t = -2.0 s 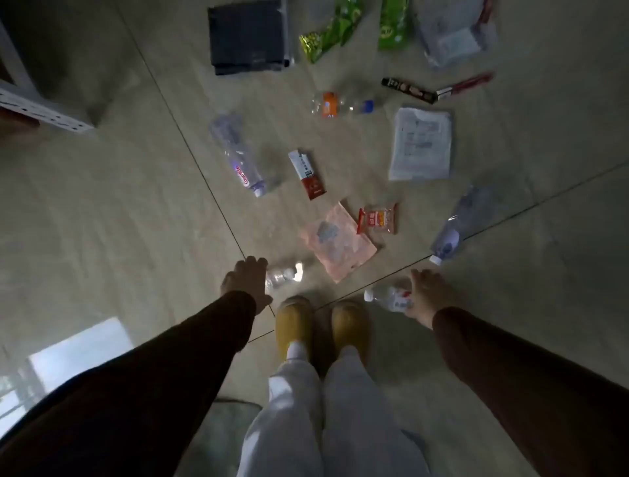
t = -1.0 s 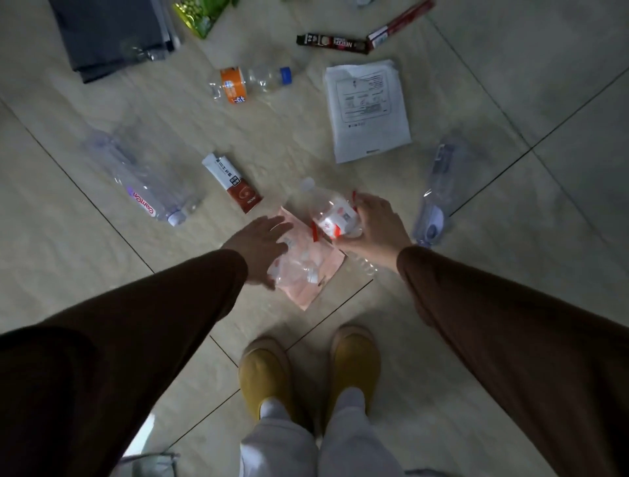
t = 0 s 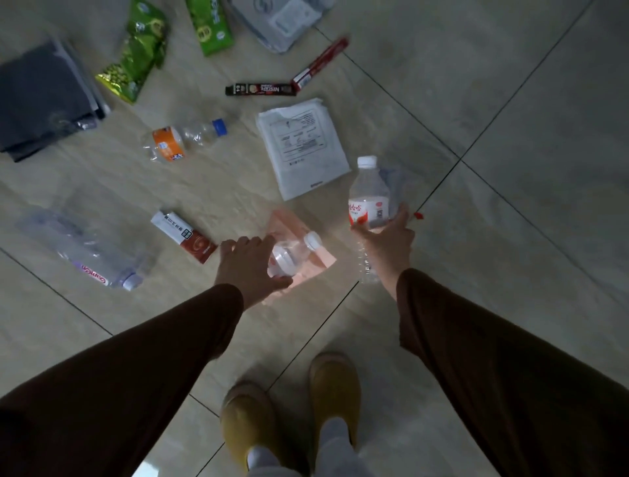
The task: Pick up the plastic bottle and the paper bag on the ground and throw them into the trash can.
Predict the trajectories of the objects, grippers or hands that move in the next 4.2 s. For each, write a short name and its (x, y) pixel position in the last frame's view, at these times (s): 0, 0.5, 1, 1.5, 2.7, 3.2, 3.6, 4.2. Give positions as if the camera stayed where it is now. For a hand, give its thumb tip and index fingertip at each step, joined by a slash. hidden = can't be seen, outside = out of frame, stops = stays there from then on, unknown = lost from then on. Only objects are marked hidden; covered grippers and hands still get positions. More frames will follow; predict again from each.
small clear bottle with white cap: (289, 255) (295, 253) (301, 242) (441, 100) outside hidden outside outside
water bottle with red and white label: (369, 209) (355, 216) (392, 249) outside outside outside outside outside
pink pouch: (295, 251) (302, 248) (311, 241) (452, 105) outside hidden outside outside
small red and clear snack wrapper: (414, 215) hidden hidden hidden outside outside outside outside
clear bottle with bluish label: (392, 189) (383, 197) (418, 229) outside outside outside outside outside
left hand: (293, 277)/(274, 244) (301, 273)/(282, 241) (313, 267)/(279, 226) (475, 141)/(385, 92) outside unknown
right hand: (352, 221)/(386, 212) (341, 222)/(371, 204) (371, 245)/(390, 240) outside outside unknown

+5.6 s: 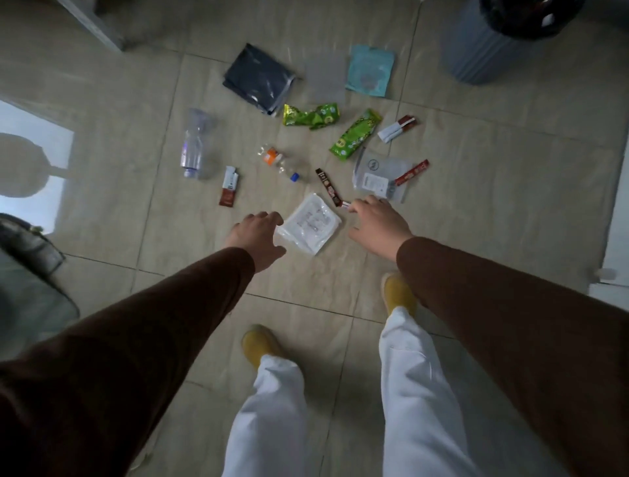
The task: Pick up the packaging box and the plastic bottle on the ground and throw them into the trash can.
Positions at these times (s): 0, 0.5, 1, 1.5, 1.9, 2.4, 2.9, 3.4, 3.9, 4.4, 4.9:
clear Ganten bottle with purple label: (195, 144) (195, 144) (195, 144) (195, 144) (195, 144) (200, 131) (225, 138) (262, 147) (331, 198) (322, 196) (316, 189)
white and brown sachet: (229, 186) (229, 186) (229, 186) (229, 186) (236, 197) (211, 135) (228, 146) (256, 152) (320, 198) (315, 199) (313, 194)
orange-label bottle with blue cap: (278, 162) (278, 162) (278, 162) (278, 162) (279, 160) (290, 137) (281, 134) (300, 203) (319, 227) (320, 227) (354, 249)
crumpled green snack wrapper: (312, 116) (312, 116) (312, 116) (312, 116) (312, 116) (312, 116) (294, 123) (311, 204) (319, 233) (327, 233) (350, 264)
white printed paper bag: (311, 223) (311, 223) (311, 223) (311, 223) (311, 223) (311, 223) (311, 223) (311, 223) (311, 223) (308, 226) (339, 243)
left hand: (285, 248)/(280, 221) (220, 207)/(224, 182) (188, 153)/(208, 144) (216, 168)/(234, 166) (233, 184)/(247, 183) (208, 139)/(203, 139) (224, 146)/(226, 144) (251, 160)/(258, 124) (316, 200)/(329, 188) (310, 203)/(316, 186) (308, 203)/(325, 176)
right hand: (352, 227)/(351, 209) (292, 193)/(297, 180) (257, 165)/(268, 157) (267, 167)/(279, 154) (274, 172)/(289, 161) (295, 146)/(304, 134) (279, 141)/(295, 137) (285, 205)/(304, 211) (302, 221)/(326, 238) (307, 227)/(326, 241) (330, 242)/(351, 259)

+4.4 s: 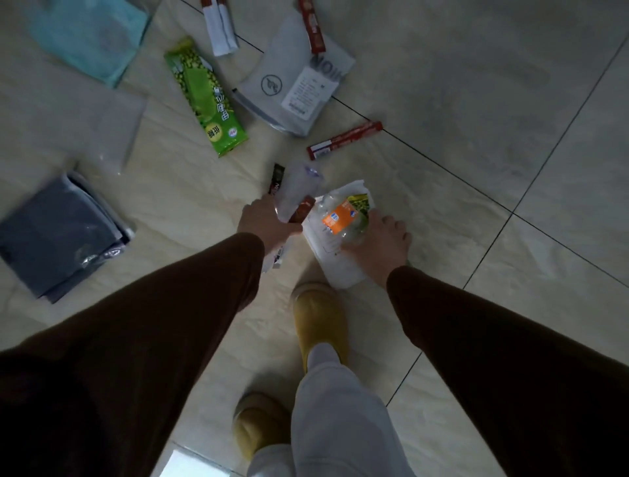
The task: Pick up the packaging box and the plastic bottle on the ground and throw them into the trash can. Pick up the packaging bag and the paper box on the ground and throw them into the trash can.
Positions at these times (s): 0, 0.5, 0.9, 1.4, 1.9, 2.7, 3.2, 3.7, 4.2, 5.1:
clear Ganten bottle with purple label: (292, 200) (297, 218) (394, 105) outside outside outside outside stops
white and brown sachet: (299, 216) (330, 243) (523, 36) outside hidden outside hidden hidden hidden hidden
orange-label bottle with blue cap: (340, 219) (469, 176) outside outside outside outside outside outside hidden hidden
crumpled green snack wrapper: (358, 211) (534, 197) outside outside hidden outside outside stops
white printed paper bag: (336, 241) (480, 209) outside outside hidden outside outside stops
black coffee stick packet: (276, 181) (284, 169) outside outside outside outside hidden hidden hidden hidden
left hand: (302, 227)/(275, 206) (350, 267)/(280, 187) (533, 85)/(421, 38) outside unknown
right hand: (341, 244)/(372, 219) (484, 240)/(536, 192) outside unknown

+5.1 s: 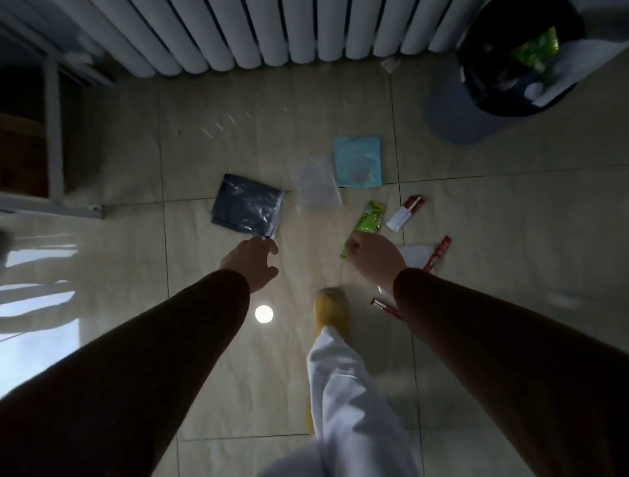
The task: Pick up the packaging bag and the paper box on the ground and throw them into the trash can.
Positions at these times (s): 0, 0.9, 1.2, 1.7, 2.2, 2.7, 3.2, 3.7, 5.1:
dark gray plastic bag: (248, 206) (254, 210) (252, 218) (299, 191) (338, 200) (361, 210) (370, 220) (374, 225) (469, 172)
clear plastic bag: (316, 183) (308, 184) (308, 189) (347, 227) (350, 232) (378, 278) (385, 300) (397, 269) (516, 218)
teal pouch: (358, 161) (358, 161) (358, 161) (358, 161) (369, 162) (402, 177) (411, 188) (404, 176) (417, 168)
flat green snack wrapper: (367, 222) (367, 222) (367, 222) (367, 222) (372, 218) (385, 292) (388, 314) (414, 265) (540, 241)
white and brown sachet with white seam: (405, 212) (405, 212) (405, 212) (405, 212) (405, 212) (405, 212) (398, 230) hidden hidden
red coffee stick packet: (437, 254) (437, 254) (437, 254) (437, 254) (437, 254) (437, 254) (437, 254) (444, 252) (599, 227)
gray packaging bag with white label: (418, 258) (418, 258) (418, 258) (418, 258) (418, 258) (418, 258) (418, 258) (398, 275) (543, 201)
left hand: (276, 267)/(274, 249) (248, 206)/(254, 178) (247, 208)/(256, 192) (321, 173)/(324, 174) (360, 188)/(372, 192) (388, 203)/(389, 207) (398, 211)/(402, 223) (400, 218)/(398, 218) (494, 147)/(496, 143)
right hand: (352, 248)/(351, 255) (313, 185)/(332, 172) (321, 189)/(337, 178) (357, 229)/(354, 234) (366, 233)/(376, 227) (398, 283)/(386, 288) (397, 308)/(400, 315) (418, 260)/(426, 260) (560, 230)/(554, 233)

